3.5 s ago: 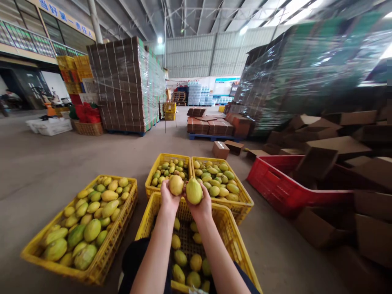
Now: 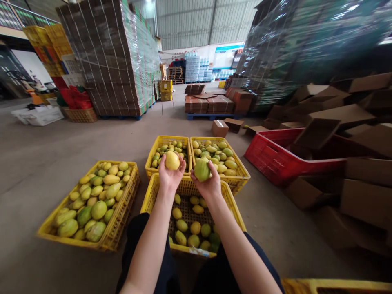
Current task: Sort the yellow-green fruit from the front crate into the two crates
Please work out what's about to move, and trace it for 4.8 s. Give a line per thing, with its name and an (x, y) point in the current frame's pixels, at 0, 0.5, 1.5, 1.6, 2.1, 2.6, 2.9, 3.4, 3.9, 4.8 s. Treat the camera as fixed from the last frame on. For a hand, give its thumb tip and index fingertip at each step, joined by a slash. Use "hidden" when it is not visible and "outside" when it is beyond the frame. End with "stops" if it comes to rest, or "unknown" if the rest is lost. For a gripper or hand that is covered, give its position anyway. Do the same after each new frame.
small yellow mango: (172, 161) (173, 164) (179, 170) (178, 169) (187, 172) (185, 175) (186, 174) (189, 172) (190, 172) (187, 173)
large yellow-green mango: (202, 169) (203, 171) (216, 180) (215, 177) (215, 175) (217, 178) (212, 176) (213, 174) (209, 176) (206, 177)
left hand: (165, 155)/(172, 153) (165, 159)/(174, 156) (173, 160)/(182, 157) (172, 159)/(181, 157) (180, 166)/(190, 162) (178, 166)/(184, 160) (178, 166)/(183, 161) (181, 165)/(185, 159) (181, 165)/(185, 158) (180, 167)/(182, 161)
right hand: (206, 161)/(202, 162) (210, 164)/(202, 165) (220, 168)/(211, 167) (222, 167)/(210, 166) (223, 170)/(213, 163) (223, 168)/(214, 161) (223, 167)/(215, 158) (222, 166)/(216, 157) (217, 166)/(212, 160) (211, 167)/(208, 161)

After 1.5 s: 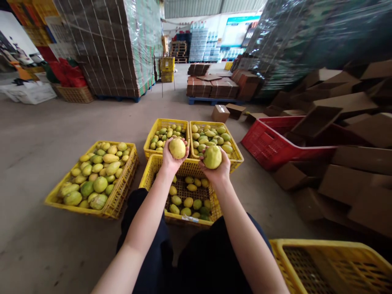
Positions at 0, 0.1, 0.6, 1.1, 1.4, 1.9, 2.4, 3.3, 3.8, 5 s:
small yellow mango: (177, 149) (177, 148) (185, 151) (183, 153) (184, 152) (187, 150) (188, 151) (185, 152) (186, 152) (187, 144)
large yellow-green mango: (213, 158) (212, 155) (212, 153) (213, 156) (209, 154) (210, 152) (206, 154) (203, 155) (203, 155) (203, 151)
left hand: (172, 138)/(181, 136) (171, 138)/(180, 136) (179, 145)/(188, 141) (177, 145)/(183, 139) (177, 145)/(182, 140) (180, 144)/(184, 138) (179, 144)/(184, 137) (179, 146)/(181, 140) (179, 146)/(181, 142) (179, 142)/(184, 134)
right hand: (218, 147)/(208, 146) (219, 146)/(208, 145) (220, 149)/(211, 143) (220, 146)/(212, 140) (221, 146)/(214, 138) (219, 145)/(215, 137) (214, 146)/(211, 139) (209, 146)/(207, 141) stops

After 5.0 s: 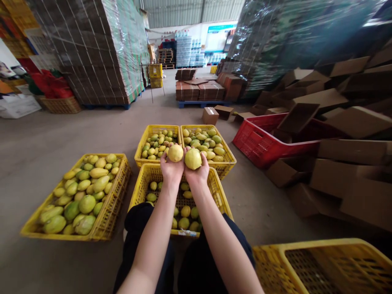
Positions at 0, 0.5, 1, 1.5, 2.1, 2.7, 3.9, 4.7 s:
small yellow mango: (175, 154) (179, 154) (174, 158) (173, 159) (171, 167) (166, 175) (167, 160) (162, 162)
large yellow-green mango: (193, 159) (193, 159) (191, 158) (192, 160) (193, 166) (192, 172) (186, 160) (185, 161)
left hand: (167, 151)/(171, 143) (168, 152)/(174, 147) (165, 149)/(169, 146) (164, 151)/(167, 148) (164, 151)/(166, 158) (157, 150)/(160, 168) (159, 153)/(161, 150) (155, 157)/(157, 151)
right hand: (200, 153)/(194, 147) (202, 154)/(195, 148) (198, 148)/(195, 148) (199, 152)/(197, 150) (197, 153)/(198, 157) (193, 153)/(195, 163) (192, 155)/(187, 150) (189, 155)/(184, 151)

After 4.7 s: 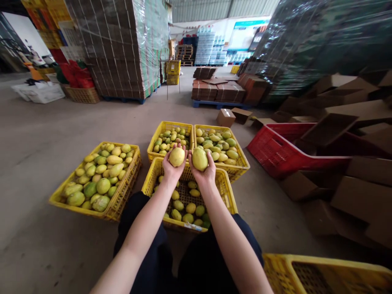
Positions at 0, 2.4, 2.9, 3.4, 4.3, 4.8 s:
large yellow-green mango: (200, 159) (188, 208) hidden hidden hidden hidden
left hand: (171, 151)/(174, 146) (166, 186)/(161, 184) (171, 186)/(168, 182) (172, 179)/(168, 177) (158, 197)/(156, 193) (180, 209)/(183, 203)
right hand: (205, 153)/(200, 149) (187, 195)/(188, 198) unknown

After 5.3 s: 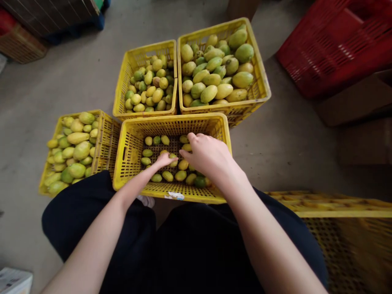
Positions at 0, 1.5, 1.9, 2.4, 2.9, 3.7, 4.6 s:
dull green mango: (173, 160) (182, 156) (172, 145) (159, 144) (159, 132) (161, 136) (171, 125)
pale yellow-green mango: (146, 161) hidden (152, 138) (113, 143) (110, 136) (119, 138) (126, 133)
right hand: (183, 150)/(190, 144) (176, 159)/(183, 152) (161, 155)/(172, 135) (146, 121)/(150, 129) (153, 108)/(142, 113) (156, 113)/(144, 117) (168, 113)/(158, 113)

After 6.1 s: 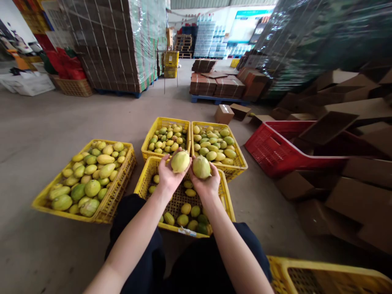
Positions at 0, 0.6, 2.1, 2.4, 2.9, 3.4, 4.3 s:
dull green mango: (201, 167) (200, 166) (201, 167) (201, 169) (199, 170) (204, 181) (203, 167)
pale yellow-green mango: (180, 162) (177, 160) (179, 162) (177, 160) (174, 164) (176, 168) (173, 159)
left hand: (171, 155)/(177, 151) (173, 154)/(179, 152) (173, 153)/(181, 151) (171, 150)/(180, 151) (171, 153)/(177, 150) (174, 154)/(178, 160) (168, 154)/(174, 145)
right hand: (207, 162)/(202, 156) (206, 160)/(202, 155) (206, 157)/(199, 155) (203, 157)/(200, 157) (205, 156)/(200, 157) (207, 165)/(208, 171) (208, 160)/(201, 155)

